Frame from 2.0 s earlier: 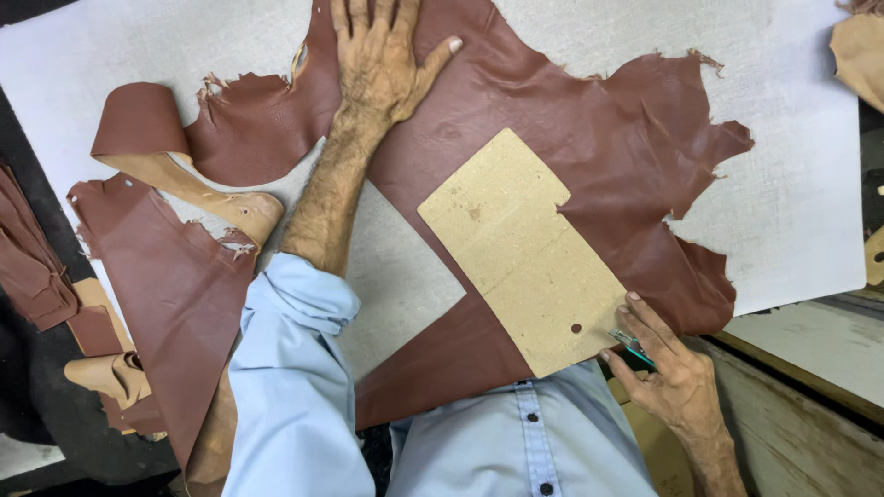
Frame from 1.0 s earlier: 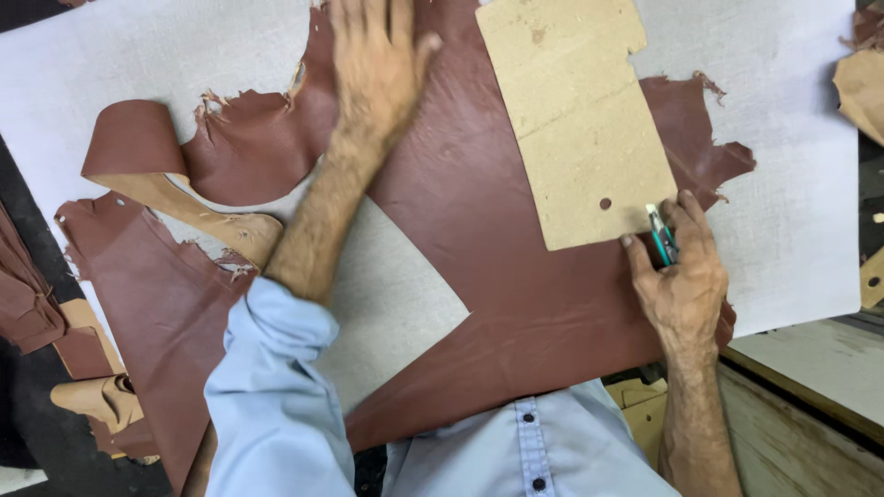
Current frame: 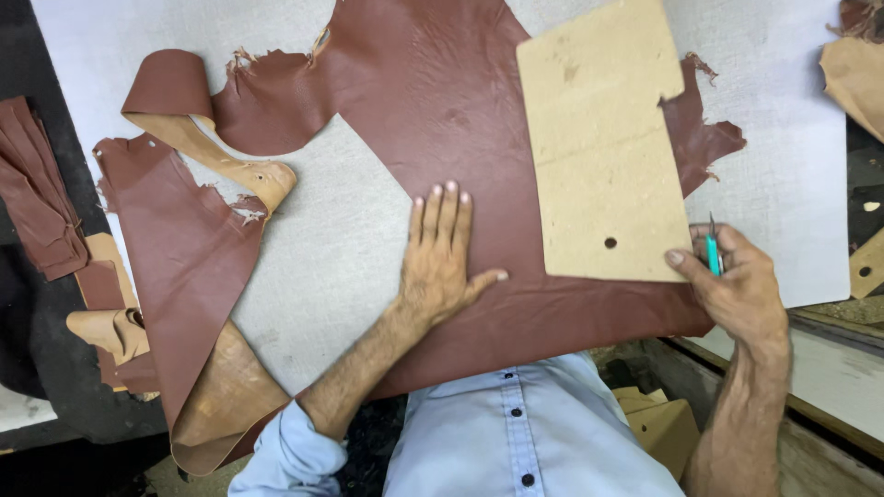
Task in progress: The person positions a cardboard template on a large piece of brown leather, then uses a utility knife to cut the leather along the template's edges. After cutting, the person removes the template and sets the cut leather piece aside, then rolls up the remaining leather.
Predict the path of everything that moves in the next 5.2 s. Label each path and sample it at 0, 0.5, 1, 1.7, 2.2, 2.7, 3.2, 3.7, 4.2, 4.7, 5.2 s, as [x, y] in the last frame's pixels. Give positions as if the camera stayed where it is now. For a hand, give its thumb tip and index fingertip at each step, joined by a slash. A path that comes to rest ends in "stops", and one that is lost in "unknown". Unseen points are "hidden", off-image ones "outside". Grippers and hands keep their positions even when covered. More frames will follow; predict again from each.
tan cardboard template: [608, 145] [511, 212] [515, 210] [513, 213] [508, 221] [509, 226] [515, 225] [555, 255] [553, 271] stops
teal utility knife: [713, 251] [629, 277] [621, 313] [620, 316] [623, 311] [622, 315] [634, 305] [645, 306] [648, 317] stops
large ragged brown leather hide: [456, 145] [434, 146] [428, 134] stops
left hand: [505, 275]/[461, 197] [486, 296]/[465, 265] [456, 280]/[451, 262] [438, 210]/[434, 178] [425, 212]/[423, 196] [416, 212]/[420, 192] [427, 206]/[420, 176] [525, 315]/[527, 301] [504, 332]/[510, 314] [488, 305]/[491, 292] [502, 331]/[505, 313]
right hand: [673, 256]/[679, 245] [603, 290]/[622, 272] [594, 317]/[609, 280] [602, 314]/[607, 282] [608, 309]/[608, 278] [610, 314]/[625, 278] [612, 312]/[622, 280] [614, 319]/[635, 290] [615, 328]/[636, 301] stops

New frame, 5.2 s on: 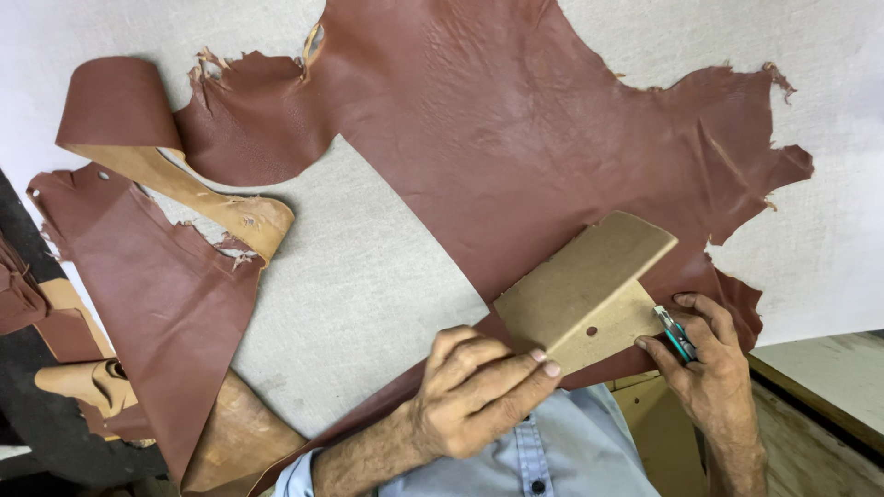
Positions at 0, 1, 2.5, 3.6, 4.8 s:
tan cardboard template: [583, 295] [544, 265] [559, 254] [550, 246] [558, 253]
left hand: [543, 389]/[549, 373] [451, 309]/[456, 279] [475, 233]/[469, 197] [447, 211]/[458, 194] [480, 227]/[476, 200]

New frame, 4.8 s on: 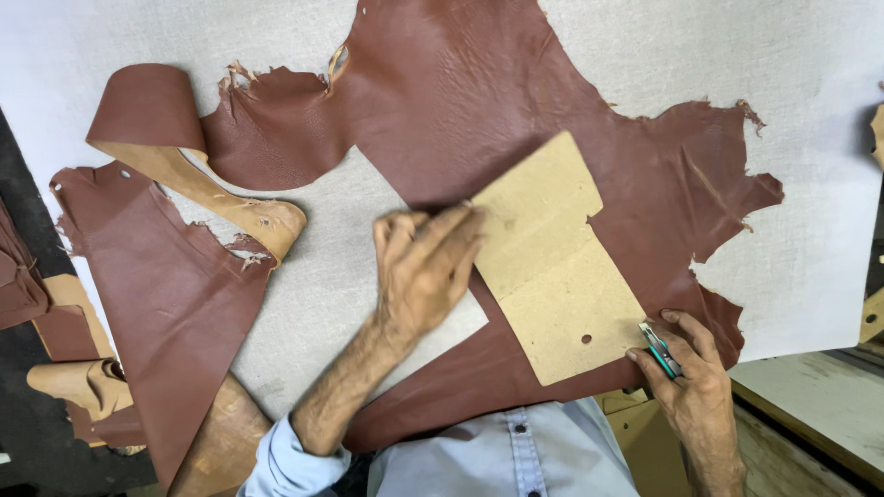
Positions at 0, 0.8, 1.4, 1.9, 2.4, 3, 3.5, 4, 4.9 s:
teal utility knife: [662, 351] [651, 362] [684, 398] [603, 389] [601, 387] [735, 340] [730, 335] [660, 317] [604, 255]
left hand: [482, 239]/[479, 213] [526, 292]/[479, 209] [551, 340]/[532, 261] [538, 352]/[562, 264] [532, 359]/[554, 271] [525, 365]/[545, 272] [522, 354]/[544, 262] [572, 312]/[549, 212] [572, 315]/[546, 215]
right hand: [632, 358]/[647, 331] [638, 356]/[659, 328] [669, 397]/[679, 379] [571, 399]/[558, 385] [561, 406]/[552, 385] [687, 354]/[677, 336] [689, 345]/[675, 325] [638, 307]/[649, 292] [605, 258]/[600, 230]

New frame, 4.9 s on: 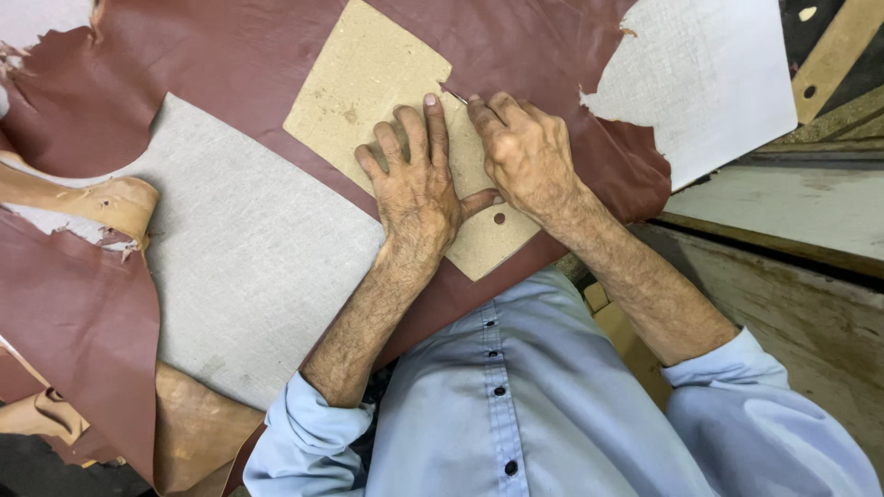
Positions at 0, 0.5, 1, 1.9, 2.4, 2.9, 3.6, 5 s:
teal utility knife: [495, 121] [615, 224] [615, 226] [518, 23] [511, 18] outside [407, 5] [406, 14]
left hand: [499, 202]/[426, 102] [498, 199]/[423, 102] [495, 199]/[422, 102] [497, 191]/[409, 89] [497, 197]/[414, 94] [494, 183]/[416, 87] [455, 115]/[383, 41] [461, 96]/[407, 70]
right hand: [498, 125]/[480, 94] [606, 220]/[599, 197] [611, 233]/[604, 208] [486, 71]/[463, 69] [481, 75]/[459, 72] [497, 43]/[476, 34] [398, 6]/outside [370, 52]/[352, 47]

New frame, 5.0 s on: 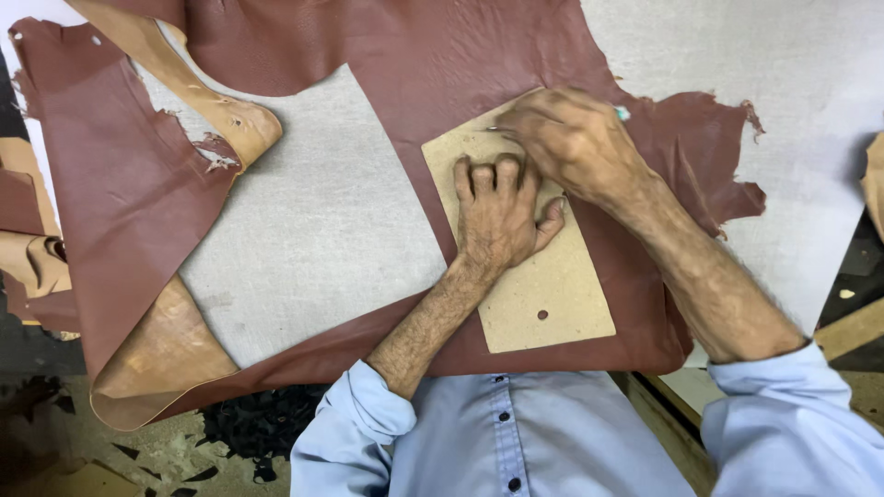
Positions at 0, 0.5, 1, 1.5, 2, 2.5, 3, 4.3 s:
teal utility knife: [564, 121] [499, 119] [630, 73] [626, 123] [498, 263] [491, 286] [485, 307] [574, 367]
left hand: [559, 199]/[530, 154] [568, 217]/[533, 177] [558, 212]/[524, 156] [549, 198]/[520, 138] [508, 178]/[549, 106] unknown
right hand: [516, 129]/[506, 118] [458, 169]/[434, 151] [576, 106]/[550, 96] [614, 116]/[614, 105] [495, 261]/[500, 242] [440, 195]/[452, 179] [477, 309]/[481, 293] [554, 356]/[588, 335]

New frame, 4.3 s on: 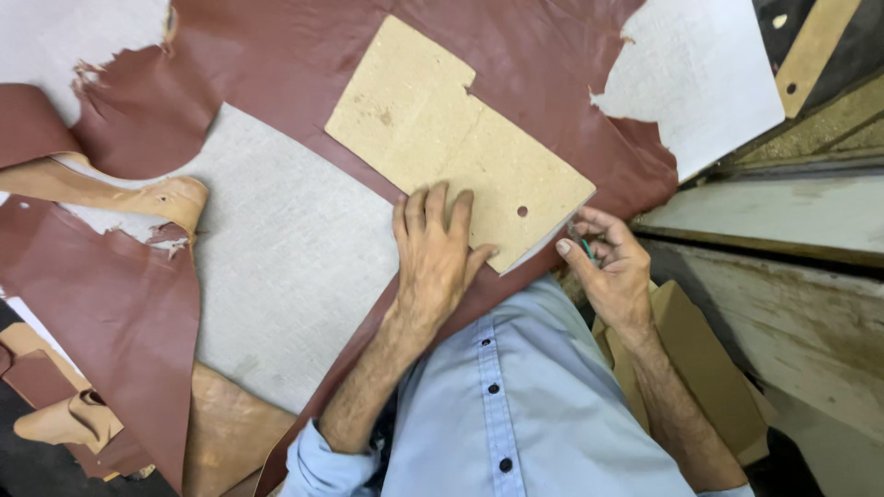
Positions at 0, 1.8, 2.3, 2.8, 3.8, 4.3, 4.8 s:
tan cardboard template: [456, 145] [556, 28] [545, 35] outside outside stops
teal utility knife: [583, 243] [673, 140] [664, 136] [725, 110] outside outside outside
flat brown leather panel: hidden [472, 128] [472, 128] [472, 128] [485, 165] [426, 182] [343, 172]
right hand: [559, 244]/[578, 209] [627, 72]/[647, 66] [627, 90]/[637, 85] [694, 47]/[706, 46] outside outside unknown

